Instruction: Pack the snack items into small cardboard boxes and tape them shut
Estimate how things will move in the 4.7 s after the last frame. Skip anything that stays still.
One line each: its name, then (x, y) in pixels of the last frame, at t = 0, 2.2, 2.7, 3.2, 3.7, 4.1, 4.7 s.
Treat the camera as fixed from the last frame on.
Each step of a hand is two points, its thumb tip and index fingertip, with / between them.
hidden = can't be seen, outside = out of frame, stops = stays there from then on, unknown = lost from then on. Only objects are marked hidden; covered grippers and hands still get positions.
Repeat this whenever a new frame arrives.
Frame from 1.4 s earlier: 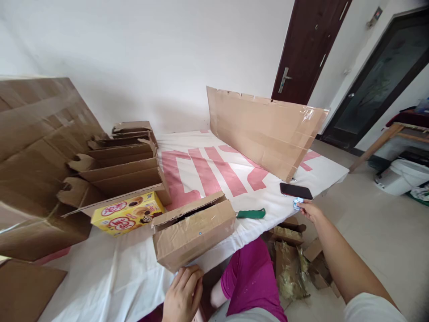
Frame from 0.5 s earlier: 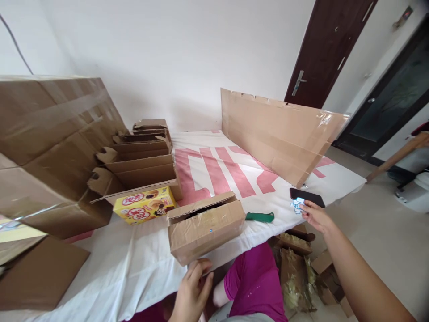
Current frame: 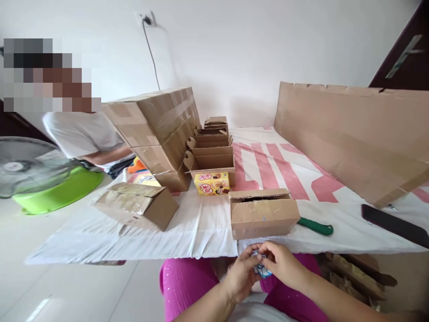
left hand: (263, 254)/(263, 246) (111, 151)/(108, 152) (231, 212)/(232, 205) (243, 232)/(246, 232) (251, 231)/(249, 224) (240, 230)/(246, 218) (233, 228)/(232, 205)

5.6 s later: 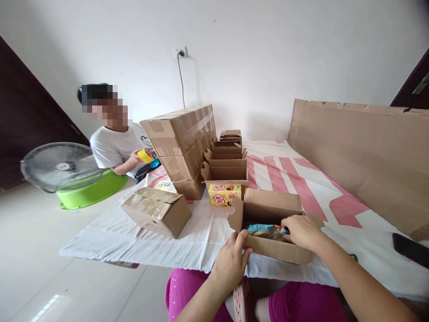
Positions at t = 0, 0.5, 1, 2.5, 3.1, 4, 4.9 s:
small cardboard box with notched flaps: (273, 229) (269, 228) (219, 212) (220, 210) (220, 210) (220, 206) (215, 208)
colorful cartoon snack bag: (267, 232) (319, 198) (299, 246) (282, 262) (245, 236) (234, 242) (234, 242)
left hand: (245, 248)/(248, 233) (240, 247)/(240, 238) (200, 231)/(190, 220) (257, 244)/(253, 255) (204, 252)/(201, 248) (201, 209)/(204, 205) (205, 207)/(207, 209)
right hand: (286, 236)/(285, 234) (333, 209)/(329, 209) (325, 249)/(324, 251) (307, 244)/(317, 259) (268, 237)/(269, 236) (253, 216)/(251, 208) (209, 203)/(209, 207)

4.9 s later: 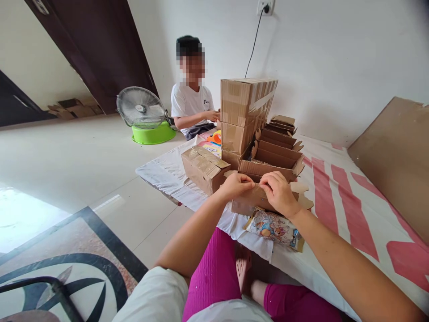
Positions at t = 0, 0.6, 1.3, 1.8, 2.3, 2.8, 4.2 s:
right hand: (263, 183)/(261, 186) (265, 192)/(263, 188) (268, 185)/(264, 187) (269, 188)/(264, 190) (265, 192)/(260, 194) (265, 196)/(260, 185) (271, 195)/(268, 197)

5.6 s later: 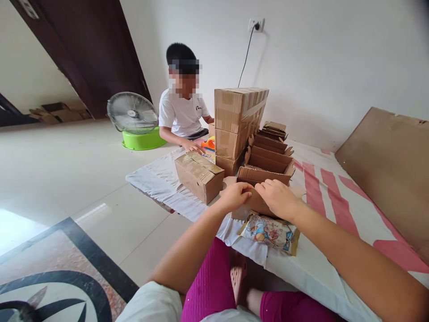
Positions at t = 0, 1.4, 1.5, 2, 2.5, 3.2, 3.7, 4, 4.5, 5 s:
left hand: (248, 194)/(254, 190) (249, 195)/(254, 191) (249, 195)/(253, 191) (249, 195)/(254, 191) (249, 194)/(254, 192) (248, 195)/(254, 192) (247, 194)/(253, 191) (266, 198)/(264, 194) (262, 194)/(264, 199) (255, 197)/(259, 198)
right hand: (265, 192)/(259, 194) (268, 190)/(267, 195) (268, 192)/(269, 195) (274, 196)/(269, 198) (272, 193)/(265, 192) (273, 193)/(267, 196) (265, 189)/(261, 190) (266, 188)/(267, 188) (276, 202)/(271, 197) (276, 204)/(270, 200)

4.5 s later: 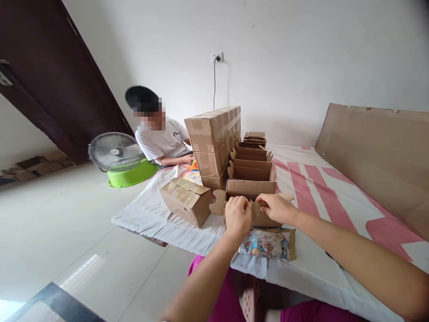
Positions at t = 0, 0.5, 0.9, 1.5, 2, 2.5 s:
left hand: (247, 204)/(249, 209) (241, 209)/(244, 209) (239, 213)/(243, 215) (237, 217)/(240, 220) (232, 217)/(236, 220) (229, 223)/(228, 221)
right hand: (262, 209)/(256, 205) (262, 211)/(256, 208) (263, 211)/(258, 209) (256, 209)/(252, 207) (249, 210)/(246, 212) (257, 198)/(253, 196)

